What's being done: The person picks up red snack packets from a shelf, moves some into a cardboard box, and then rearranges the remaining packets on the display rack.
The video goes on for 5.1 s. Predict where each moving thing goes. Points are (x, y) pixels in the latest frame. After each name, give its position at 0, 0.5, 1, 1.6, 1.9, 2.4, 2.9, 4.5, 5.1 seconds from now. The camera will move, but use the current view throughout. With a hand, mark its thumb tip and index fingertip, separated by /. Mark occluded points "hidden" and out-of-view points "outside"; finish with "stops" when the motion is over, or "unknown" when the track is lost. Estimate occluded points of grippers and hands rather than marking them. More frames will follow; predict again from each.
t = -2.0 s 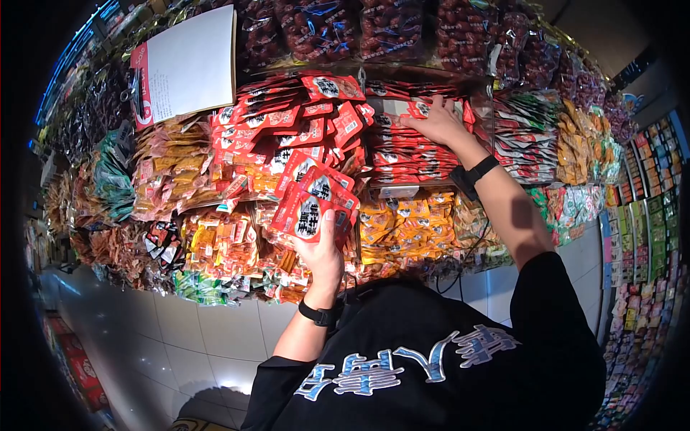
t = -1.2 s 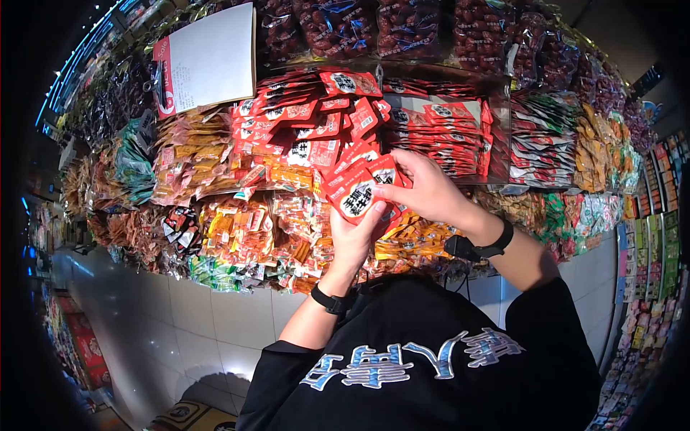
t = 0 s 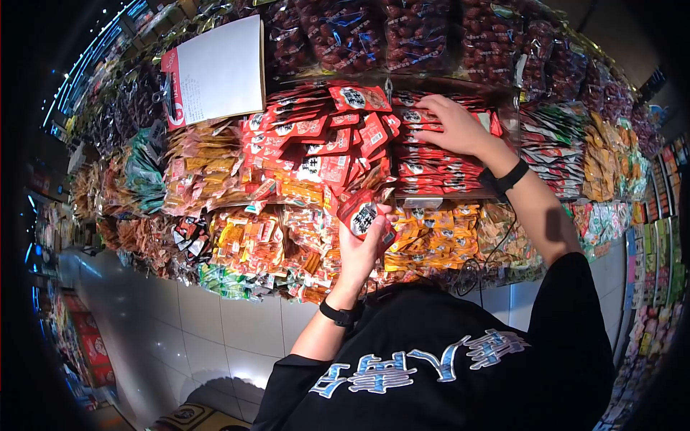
bunch of red snack packets: (365, 220) (374, 219) (386, 224) (383, 228) (386, 228) (387, 216) (412, 196) hidden hidden
left hand: (380, 216)/(382, 207) (387, 219)/(391, 206) (393, 221)/(404, 213) (391, 225)/(402, 218) (394, 225)/(402, 215) (376, 212)/(385, 197) (402, 214)/(399, 197) outside outside
right hand: (422, 135)/(422, 106) (441, 136)/(438, 116) (429, 141)/(418, 113) (417, 140)/(413, 116) (412, 155)/(410, 111) (405, 210)/(401, 175) (420, 201)/(418, 180) (460, 240)/(461, 215) (512, 307)/(516, 282)

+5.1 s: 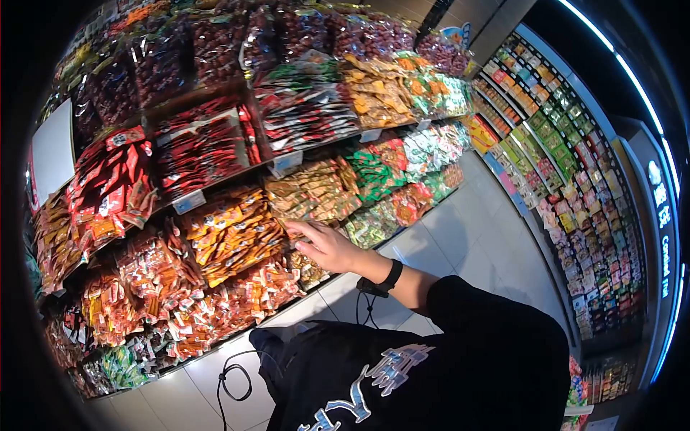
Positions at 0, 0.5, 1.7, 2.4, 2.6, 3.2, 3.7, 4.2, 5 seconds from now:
bunch of red snack packets: hidden hidden hidden hidden hidden (72, 168) (84, 161) (72, 151) (234, 247)
left hand: outside outside outside (172, 414)/(177, 404) (137, 379)/(142, 381) (93, 365)/(97, 366) (88, 369)/(91, 368) (101, 363)/(103, 362) (224, 284)/(198, 265)
right hand: (298, 246)/(289, 222) (348, 257)/(339, 234) (316, 270)/(298, 254) (275, 283)/(263, 265) (219, 284)/(206, 269) (76, 178)/(74, 150) (90, 160)/(84, 149) (83, 147)/(74, 130) (262, 245)/(255, 224)

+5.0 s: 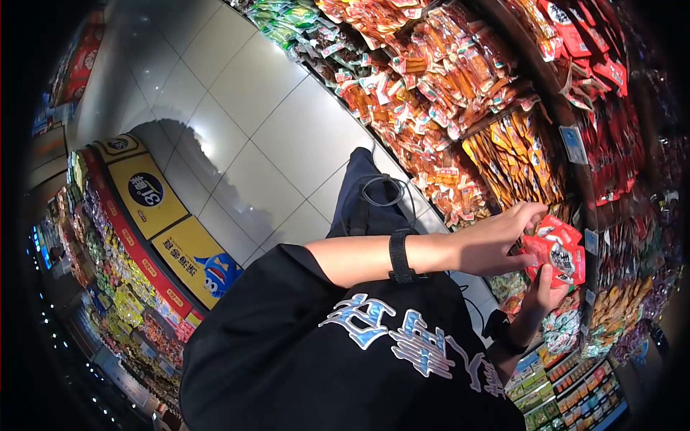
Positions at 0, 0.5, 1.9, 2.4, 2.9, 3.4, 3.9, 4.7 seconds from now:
bunch of red snack packets: (555, 254) (546, 210) (541, 231) (528, 147) (507, 107) (565, 140) (655, 164) hidden
left hand: (532, 267)/(542, 209) (538, 257)/(529, 164) (544, 233)/(536, 228) (534, 168)/(534, 173) (519, 108)/(523, 130) (561, 118)/(543, 145) (522, 148)/(517, 149) (517, 144)/(511, 141)
right hand: (545, 266)/(561, 250) (530, 217)/(545, 204) (545, 242)/(555, 231) (661, 171)/(667, 170) (632, 106)/(640, 103) (574, 151)/(574, 129) (652, 177)/(661, 170) (651, 166)/(644, 171)

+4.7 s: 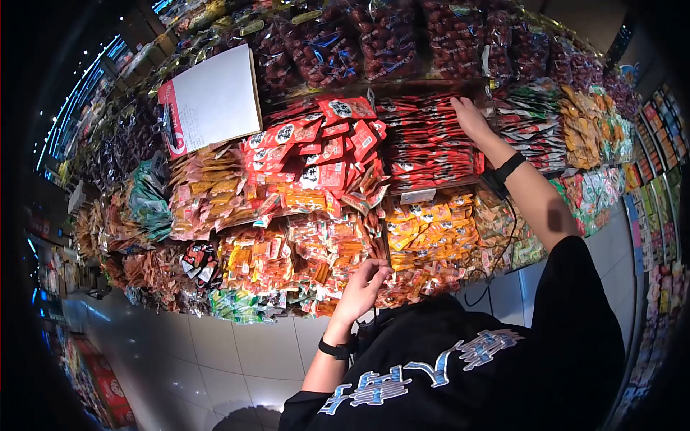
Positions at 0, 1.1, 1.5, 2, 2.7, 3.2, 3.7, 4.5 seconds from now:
bunch of red snack packets: (282, 133) (265, 144) (269, 148) (279, 113) (382, 210) (382, 211) (362, 236) (365, 230)
left hand: (385, 270)/(386, 266) (365, 287)/(366, 279) (360, 288)/(361, 281) (348, 275)/(348, 260) (375, 228)/(375, 213) (369, 229)/(371, 221) (363, 239)/(366, 236) (372, 235)/(372, 227)
right hand: (453, 97)/(461, 97) (277, 148)/(276, 138) (280, 149)/(266, 142) (295, 121)/(286, 123) (397, 220)/(391, 208) (412, 209)/(404, 196) (415, 106)/(402, 96) (382, 142)/(382, 141)

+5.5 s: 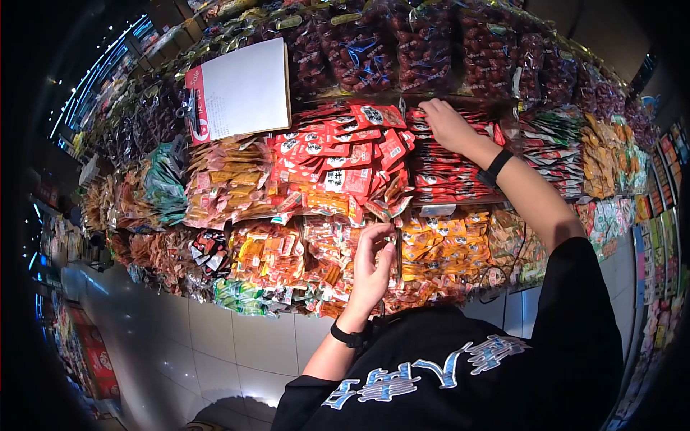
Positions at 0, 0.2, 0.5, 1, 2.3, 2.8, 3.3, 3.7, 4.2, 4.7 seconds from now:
bunch of red snack packets: hidden hidden hidden hidden (365, 112) (365, 112) (365, 112) (349, 106) (351, 107) (400, 97)
left hand: (391, 246)/(388, 228) (385, 252)/(382, 234) (382, 253)/(381, 238) (380, 254)/(380, 240) (475, 256)/(499, 241) (441, 306)/(445, 290) (329, 308)/(336, 294) (289, 303)/(297, 289) (293, 298)/(301, 286) (353, 293)/(357, 273)
right hand: (427, 120)/(424, 107) (419, 132)/(419, 109) (427, 121)/(425, 107) (429, 121)/(422, 104) (490, 296)/(486, 249) (479, 265)/(480, 242) (361, 159)/(358, 115) (363, 126)/(342, 100) (365, 114)/(351, 100) (413, 126)/(402, 115)

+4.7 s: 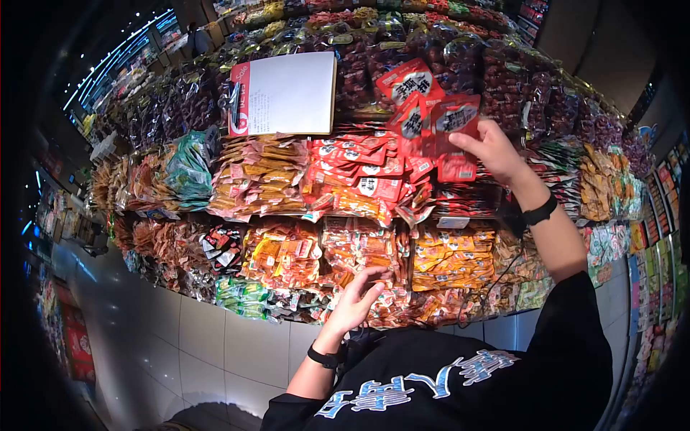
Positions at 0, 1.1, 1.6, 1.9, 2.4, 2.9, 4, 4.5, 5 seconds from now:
bunch of red snack packets: (433, 119) (454, 235) (461, 226) (460, 228) (441, 225) (415, 224) (422, 220) (434, 224) (437, 214)
left hand: (382, 285)/(384, 268) (460, 243)/(456, 230) (466, 246)/(461, 231) (470, 250)/(465, 235) (452, 239)/(448, 228) (437, 233)/(430, 221) (441, 234)/(437, 226) (456, 235)/(450, 226) (428, 225)/(433, 211)
right hand: (452, 139)/(442, 130) (495, 242)/(487, 225) (493, 221)/(488, 203) (489, 224)/(486, 208) (488, 223)/(481, 207) (507, 174)/(507, 158) (494, 136)/(496, 135) (464, 225)/(458, 208) (462, 214)/(462, 210)

